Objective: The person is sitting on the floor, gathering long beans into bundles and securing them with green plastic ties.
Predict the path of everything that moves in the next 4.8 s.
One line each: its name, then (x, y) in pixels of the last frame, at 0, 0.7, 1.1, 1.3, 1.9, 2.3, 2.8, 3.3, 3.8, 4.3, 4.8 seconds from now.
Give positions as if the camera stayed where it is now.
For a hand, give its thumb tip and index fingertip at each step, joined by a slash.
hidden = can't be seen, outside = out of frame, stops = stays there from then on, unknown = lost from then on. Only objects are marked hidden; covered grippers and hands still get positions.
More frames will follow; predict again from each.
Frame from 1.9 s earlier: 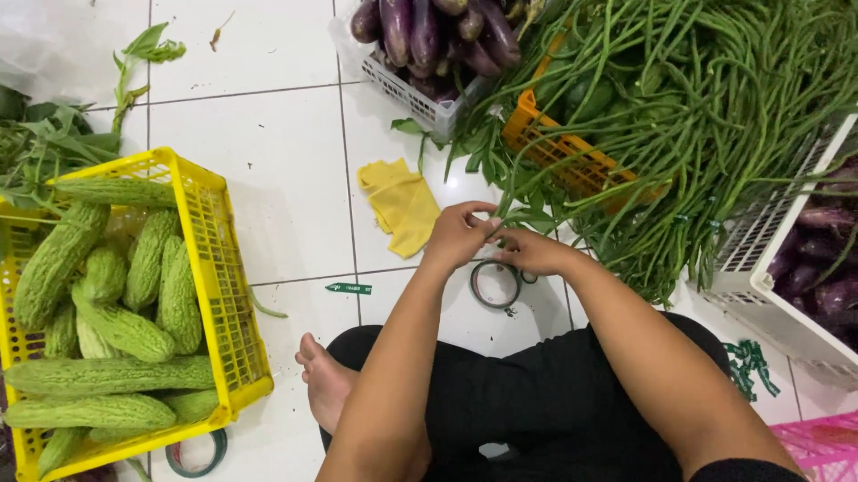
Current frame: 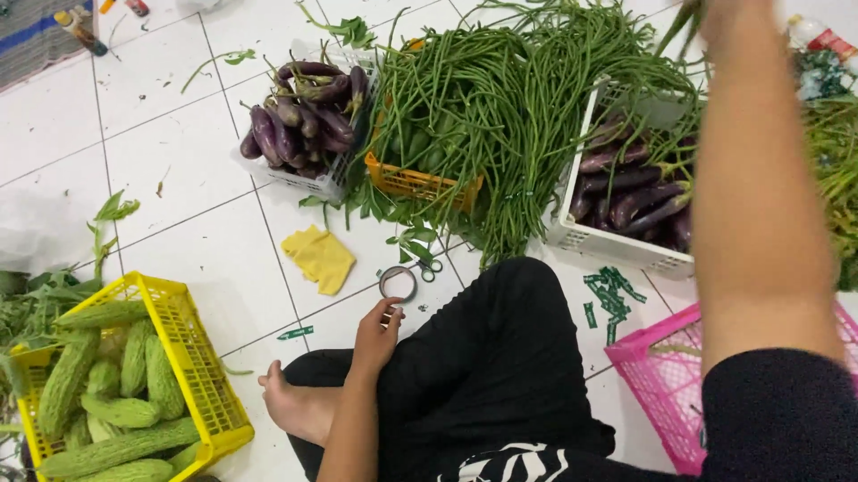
left hand: (397, 311)/(402, 302) (449, 350)/(452, 338) outside outside (271, 411)/(249, 419) (239, 399)/(249, 415) outside (423, 359)/(425, 353) (391, 396)/(403, 379) (385, 373)/(407, 354) (375, 310)/(387, 322)

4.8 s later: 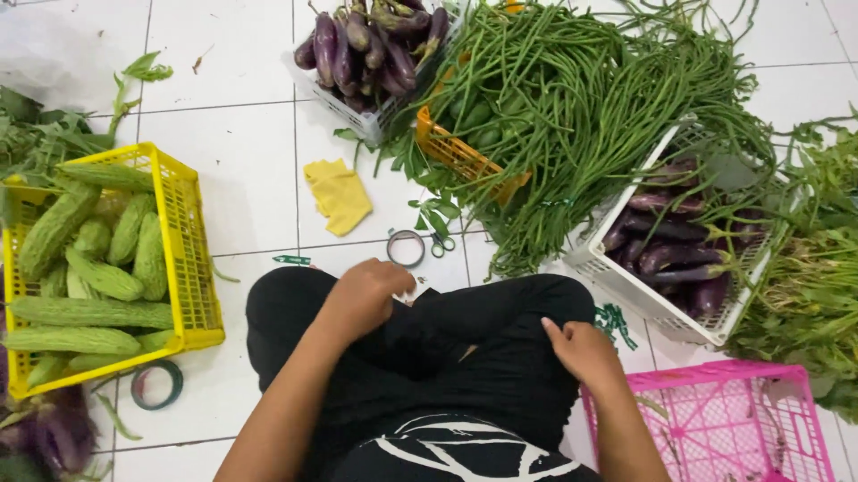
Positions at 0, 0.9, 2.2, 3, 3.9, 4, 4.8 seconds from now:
bunch of long green beans: hidden hidden hidden (514, 178) (446, 229) (455, 251) (448, 194)
left hand: (393, 277)/(402, 293) (329, 239)/(337, 249) (345, 237)/(356, 249) (345, 239)/(354, 251) (401, 300)/(404, 311) (399, 323)/(393, 336) (353, 213)/(361, 222)
right hand: (547, 323)/(565, 355) (534, 295)/(558, 324) (489, 203)/(513, 191) (499, 198)/(492, 203) (440, 250)/(434, 238) (477, 224)/(467, 214) (549, 136)/(545, 135)

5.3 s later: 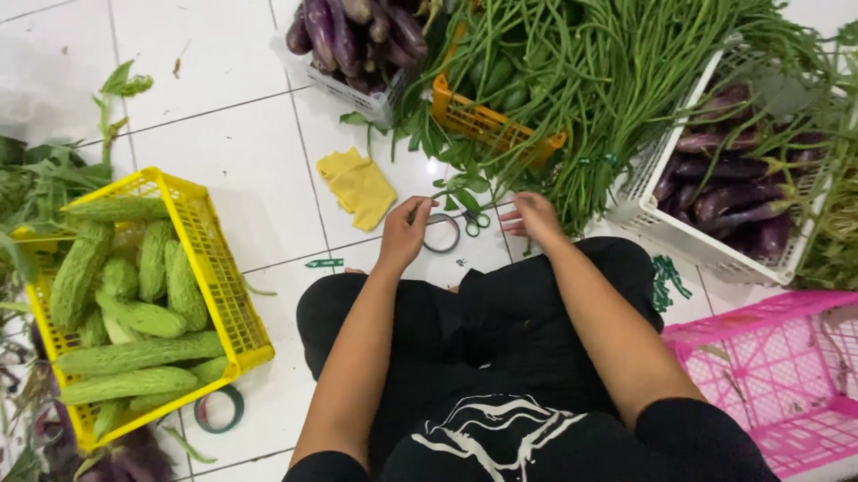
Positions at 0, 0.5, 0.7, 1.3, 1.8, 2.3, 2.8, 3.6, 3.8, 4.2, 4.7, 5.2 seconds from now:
bunch of long green beans: (493, 163) (491, 167) (495, 167) (493, 168) (501, 174) (503, 173) (505, 172) (495, 174) (498, 174) (496, 176) (496, 196) (505, 224)
single long bean: hidden hidden (529, 174) (521, 205) (508, 202) (557, 215) hidden hidden hidden hidden hidden hidden
left hand: (432, 205)/(442, 207) (436, 208)/(445, 212) (438, 210)/(447, 213) (442, 219)/(453, 219) (460, 239)/(471, 241) (442, 226)/(454, 230) (440, 233)/(448, 235) (440, 228)/(446, 235) (442, 228)/(445, 233) (437, 217)/(446, 227) (452, 234)/(456, 245) (473, 293)/(478, 300)
right hand: (518, 200)/(522, 197) (506, 199)/(519, 191) (508, 197)/(519, 192) (501, 218)/(496, 222) (476, 237)/(475, 238) (540, 221)/(537, 226) (700, 61)/(728, 37) (548, 122)/(559, 128) (550, 133)/(554, 136) (491, 205)/(498, 209) (437, 270)/(446, 275) (519, 209)/(489, 213)

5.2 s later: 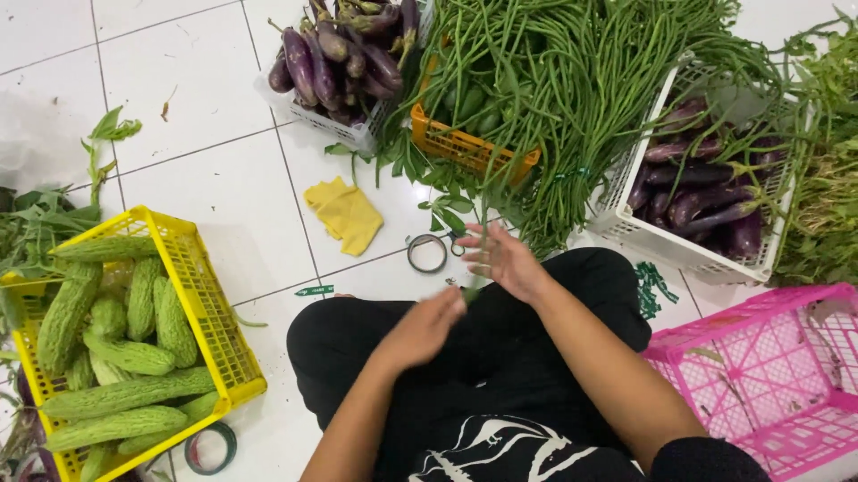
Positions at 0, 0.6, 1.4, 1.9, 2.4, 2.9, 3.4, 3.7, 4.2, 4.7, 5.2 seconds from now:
bunch of long green beans: (483, 234) (540, 227) (454, 165) (455, 172) (451, 179) (480, 199) (484, 205) (488, 222) (529, 260) (527, 178) (430, 172)
left hand: (457, 302)/(463, 310) (448, 307)/(455, 299) (433, 227)/(434, 231) (435, 232)/(440, 235) (434, 236)/(443, 240) (462, 249)/(461, 246) (470, 270)/(469, 270) (468, 284)/(471, 287) (476, 362)/(463, 366) (457, 301)/(450, 296) (423, 231)/(418, 243)
right hand: (494, 219)/(468, 226) (589, 122)/(559, 136) (504, 177)/(507, 181) (520, 193)/(521, 192) (503, 193)/(506, 192) (465, 233)/(466, 244) (467, 242)/(489, 262) (479, 226)/(485, 243) (546, 188)/(535, 188) (571, 79)/(553, 54) (545, 183)/(551, 172)

